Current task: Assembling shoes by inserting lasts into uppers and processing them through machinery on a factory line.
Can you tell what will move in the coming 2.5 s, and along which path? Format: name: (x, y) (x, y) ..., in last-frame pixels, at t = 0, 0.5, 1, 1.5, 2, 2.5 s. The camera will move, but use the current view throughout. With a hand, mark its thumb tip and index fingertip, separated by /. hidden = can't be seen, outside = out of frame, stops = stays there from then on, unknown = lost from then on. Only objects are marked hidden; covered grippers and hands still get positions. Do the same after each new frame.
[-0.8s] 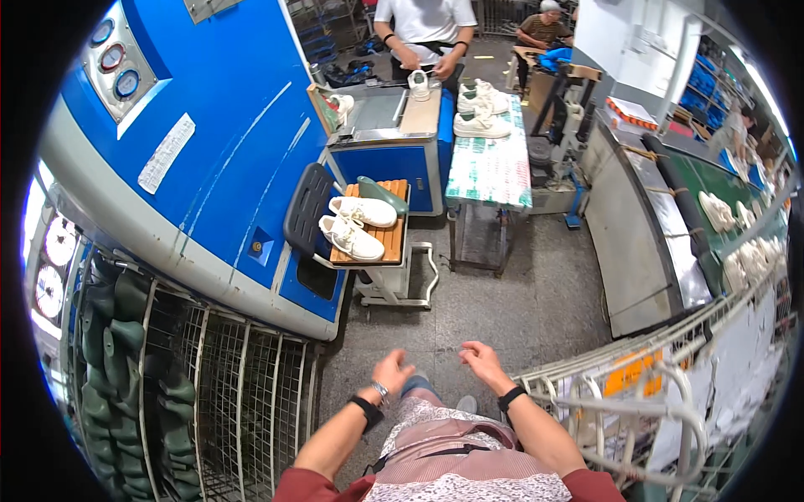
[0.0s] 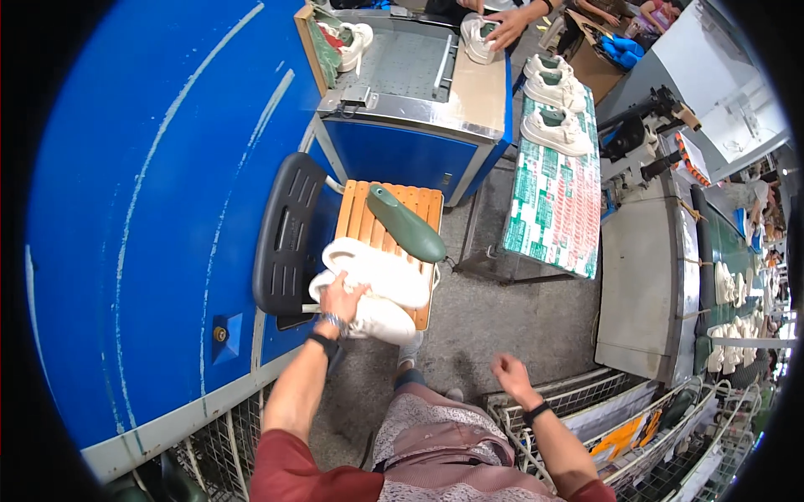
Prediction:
pair of white sneakers: (373, 291) (335, 499) outside outside outside outside
green shoe last: (406, 225) (369, 245) (320, 411) hidden hidden hidden
left hand: (370, 288)/(348, 274) (353, 490)/(339, 493) outside outside outside outside
right hand: (494, 366)/(498, 363) (391, 250)/(400, 226) (319, 449)/(301, 447) outside outside outside

